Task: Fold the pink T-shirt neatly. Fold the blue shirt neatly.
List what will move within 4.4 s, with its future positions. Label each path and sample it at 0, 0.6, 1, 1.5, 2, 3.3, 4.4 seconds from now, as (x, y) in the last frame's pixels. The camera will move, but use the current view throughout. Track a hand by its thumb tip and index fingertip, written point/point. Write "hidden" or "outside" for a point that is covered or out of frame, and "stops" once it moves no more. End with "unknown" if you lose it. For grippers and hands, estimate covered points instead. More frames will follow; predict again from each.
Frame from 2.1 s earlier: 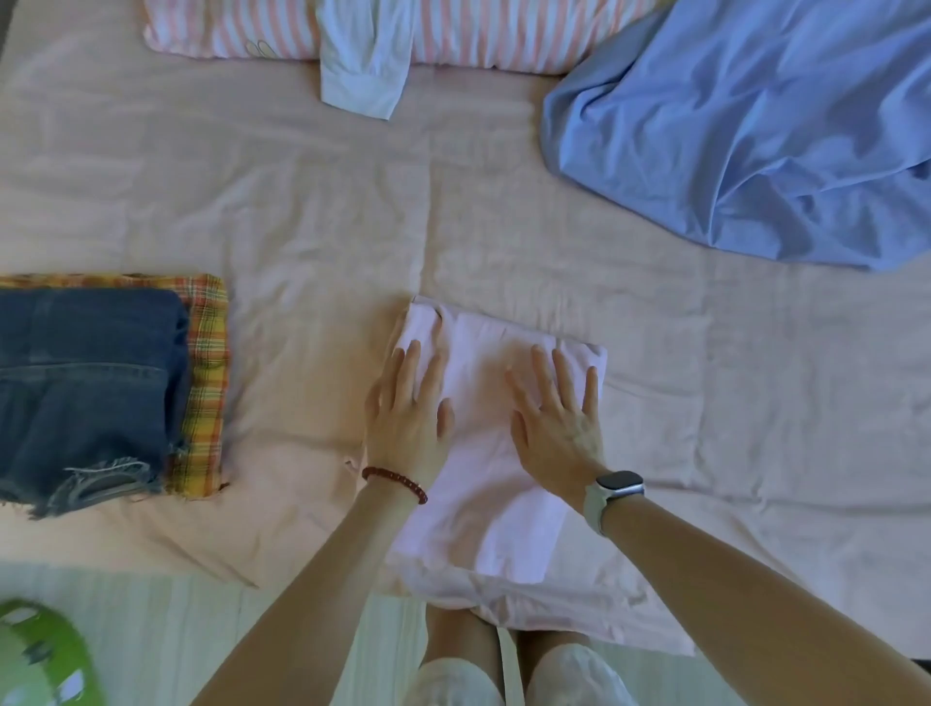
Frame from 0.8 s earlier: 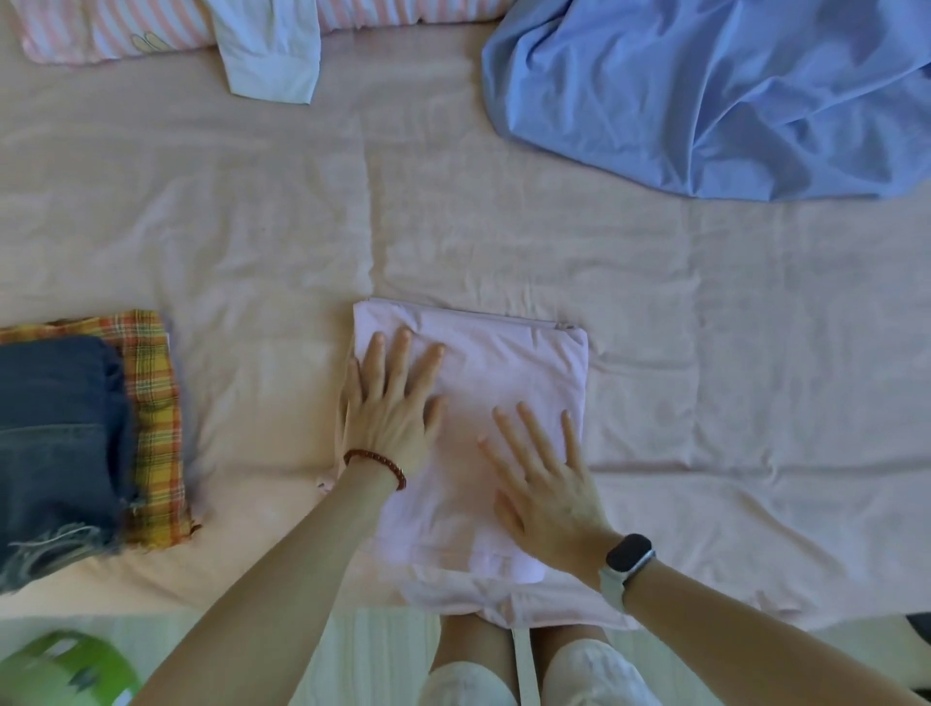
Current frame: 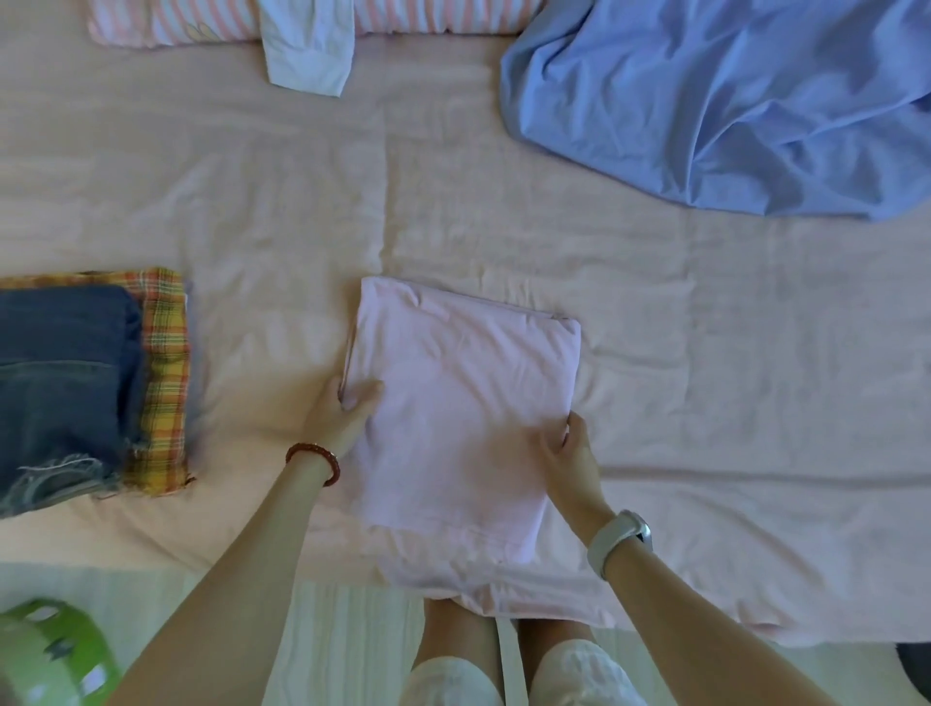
folded pink T-shirt: (455, 418) (310, 488) outside outside outside hidden hidden
blue button-up shirt: (735, 95) (735, 95) (735, 95) (735, 95) (735, 95) (735, 95) (782, 182)
left hand: (387, 383)/(363, 384) (182, 442)/(156, 410) outside outside outside (603, 272)/(582, 217) (646, 330)/(647, 320)
right hand: (532, 427)/(553, 409) (422, 445)/(431, 400) outside/(6, 346) (46, 366)/(59, 345) (9, 392)/(5, 326) (735, 257)/(757, 210) (755, 413)/(734, 396)

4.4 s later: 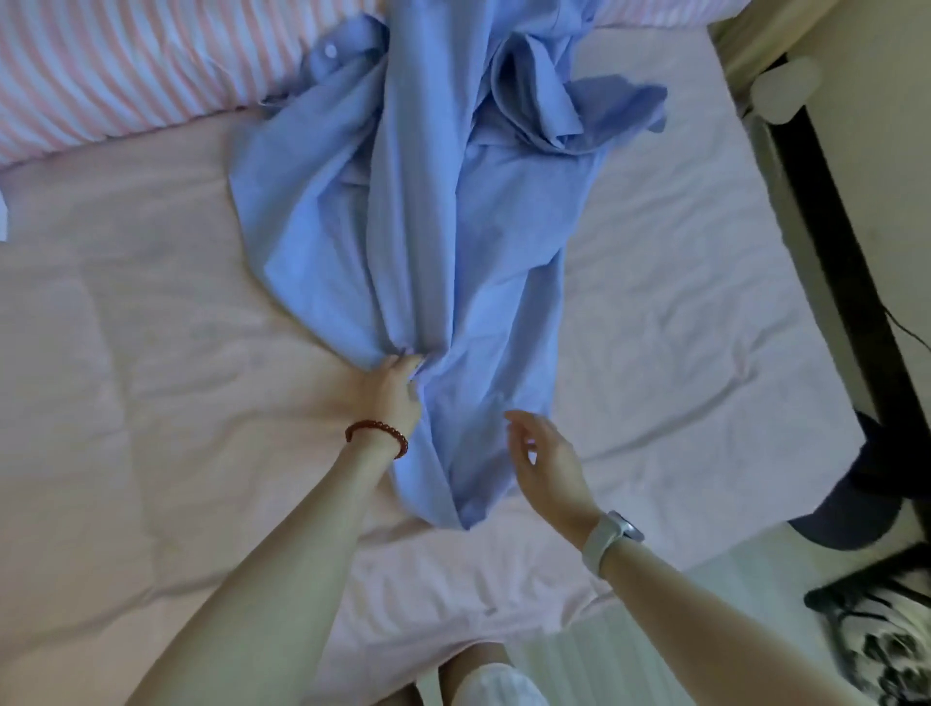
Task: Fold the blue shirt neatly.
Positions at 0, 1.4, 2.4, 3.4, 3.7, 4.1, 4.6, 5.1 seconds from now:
blue button-up shirt: (429, 233) (409, 305) outside outside outside (406, 56) (450, 443) (510, 661)
left hand: (410, 377)/(417, 362) (419, 346)/(426, 330) unknown
right hand: (514, 429)/(504, 411) (575, 397)/(580, 400) unknown

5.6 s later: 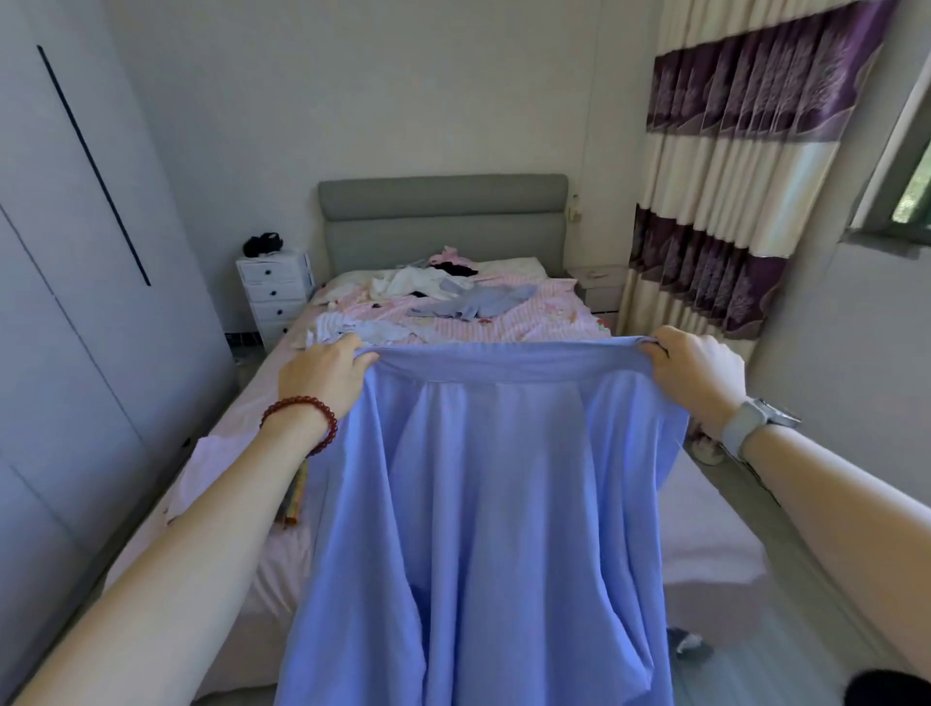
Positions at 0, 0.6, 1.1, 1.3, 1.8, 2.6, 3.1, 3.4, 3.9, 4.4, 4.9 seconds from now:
blue button-up shirt: (492, 531) (488, 402) (478, 433) (483, 455) (479, 469) (487, 452) (496, 449) (505, 440) (476, 477) (473, 469) (470, 476)
left hand: (368, 345)/(350, 359) (429, 325)/(428, 327) (442, 370)/(445, 370) (456, 396)/(452, 392) (511, 476)/(512, 463) (512, 451)/(515, 449) (503, 443)/(508, 442) (511, 445)/(512, 442) (483, 520)/(486, 522) (484, 513)/(489, 519) (485, 538)/(490, 535)
right hand: (651, 335)/(661, 348) (557, 329)/(556, 332) (531, 369)/(531, 370) (530, 397)/(535, 394) (550, 465)/(543, 464) (548, 483)/(543, 483) (539, 465)/(540, 473) (564, 454)/(561, 460) (539, 512)/(537, 505) (515, 547)/(499, 547) (520, 545)/(522, 548)

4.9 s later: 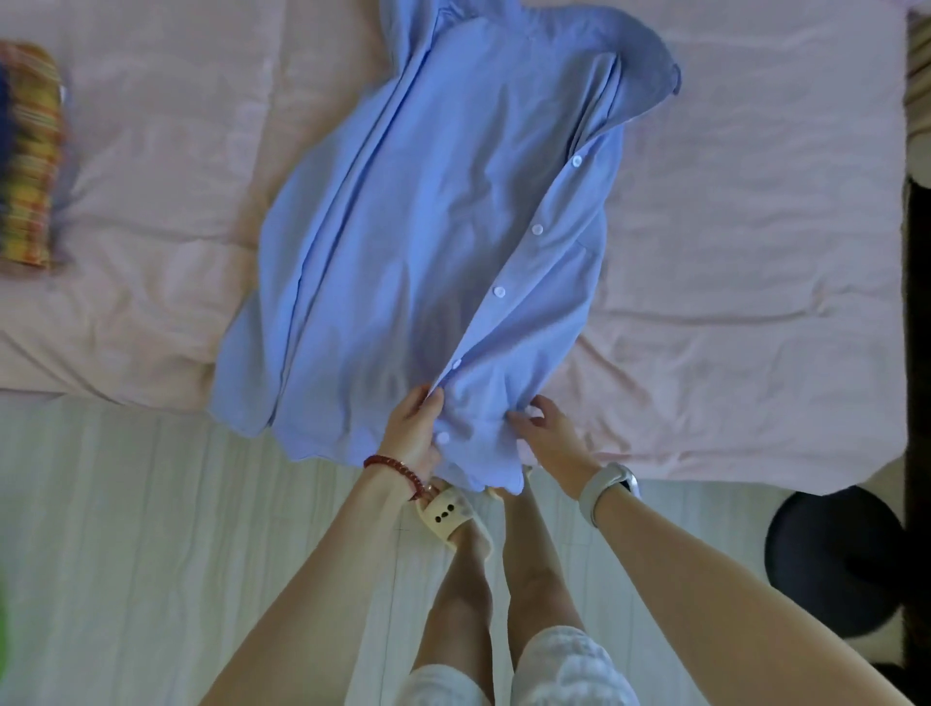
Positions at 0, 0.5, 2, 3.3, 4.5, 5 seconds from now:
blue button-up shirt: (444, 240) (436, 254) (478, 181) (496, 210) (726, 105) (600, 185)
left hand: (443, 391)/(454, 393) (345, 392)/(339, 420) (456, 130)/(445, 119) (539, 239)/(510, 179) (690, 235)/(673, 204) (755, 222)/(749, 187)
right hand: (509, 412)/(512, 410) (529, 424)/(532, 428) (611, 14)/(593, 10) (667, 274)/(659, 293) outside (905, 280)/(885, 295)

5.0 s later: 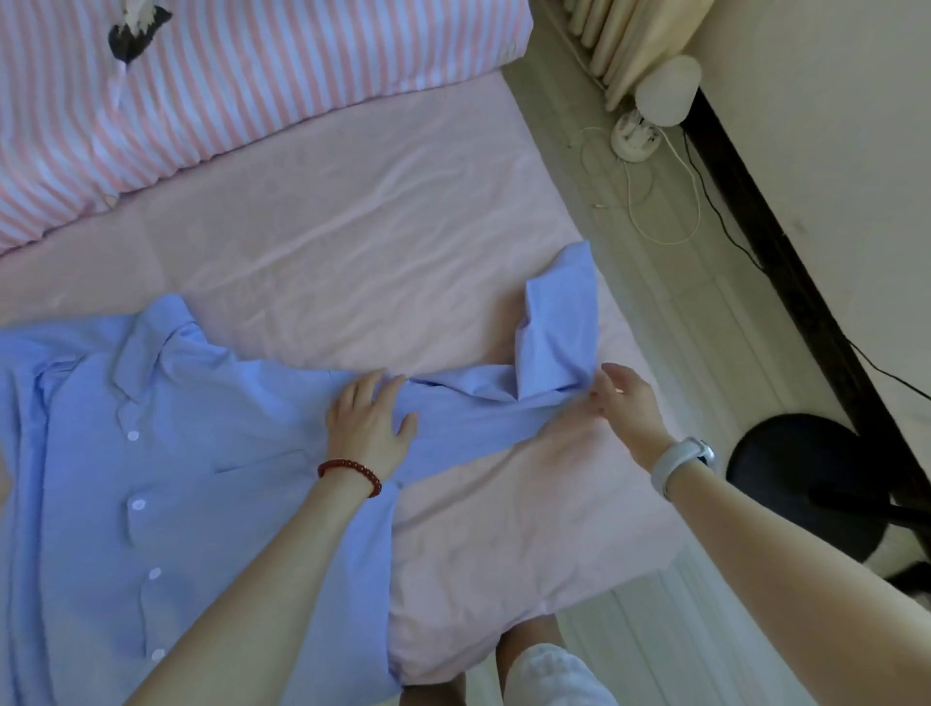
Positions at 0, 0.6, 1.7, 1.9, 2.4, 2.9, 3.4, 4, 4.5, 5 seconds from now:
blue button-up shirt: (218, 502) (289, 450) (265, 469) (260, 471) (253, 475) (258, 456) (302, 454) (270, 451) (125, 611) (197, 555)
left hand: (410, 409)/(397, 369) (463, 325)/(453, 323) (431, 378)/(436, 363) (427, 365)/(399, 390) (339, 367)/(338, 366) (331, 337)/(320, 303) (515, 383)/(514, 335) (454, 347)/(463, 334) outside/(72, 545) (105, 515)/(112, 516)
right hand: (586, 369)/(591, 375) (672, 324)/(671, 318) (611, 347)/(608, 328) (549, 316)/(537, 308) (540, 290)/(541, 292) (574, 259)/(578, 245) (663, 345)/(657, 356) (640, 285)/(649, 297) (66, 609)/(65, 555) (283, 529)/(289, 486)

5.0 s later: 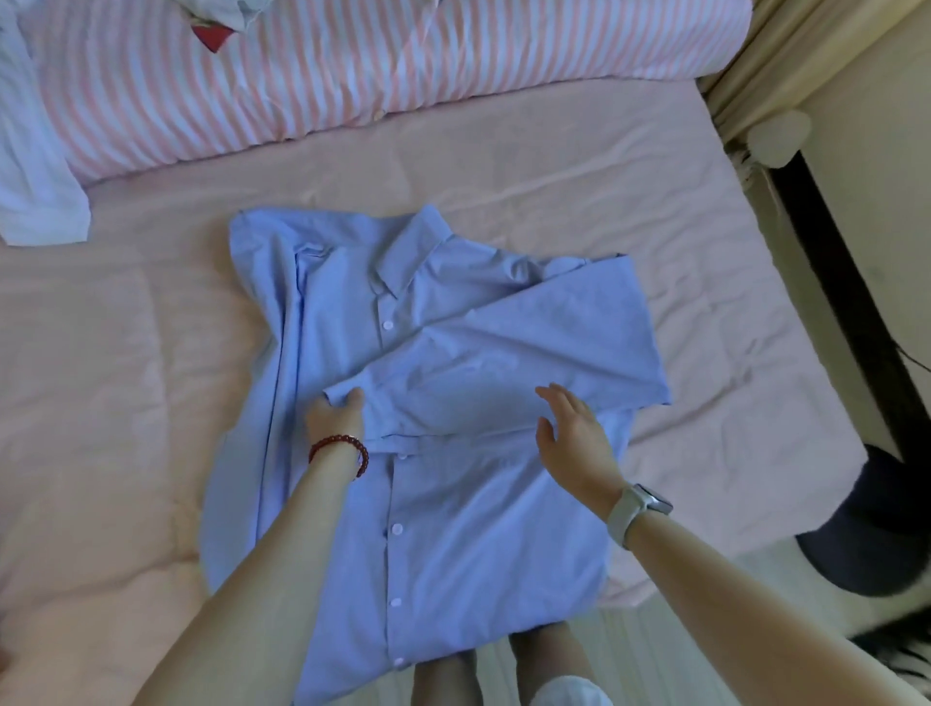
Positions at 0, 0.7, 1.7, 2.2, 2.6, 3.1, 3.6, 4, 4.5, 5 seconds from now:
blue button-up shirt: (429, 444) (440, 433) (411, 429) (463, 421) (463, 415) (466, 414) (463, 405) (463, 419) stops
left hand: (357, 389)/(350, 395) (288, 524)/(282, 550) (27, 581)/(32, 599) (382, 586)/(390, 558) (284, 682)/(273, 649) (285, 611)/(271, 626) (274, 627)/(257, 650) (265, 683)/(267, 681) outside/(190, 705) (229, 567)/(233, 539)
right hand: (545, 419)/(540, 386) (465, 425)/(459, 399) (393, 480)/(380, 447) (562, 479)/(599, 432) (379, 624)/(343, 578) (433, 672)/(419, 645) (453, 617)/(451, 624) (482, 674)/outside outside/(511, 677) (435, 563)/(437, 522)

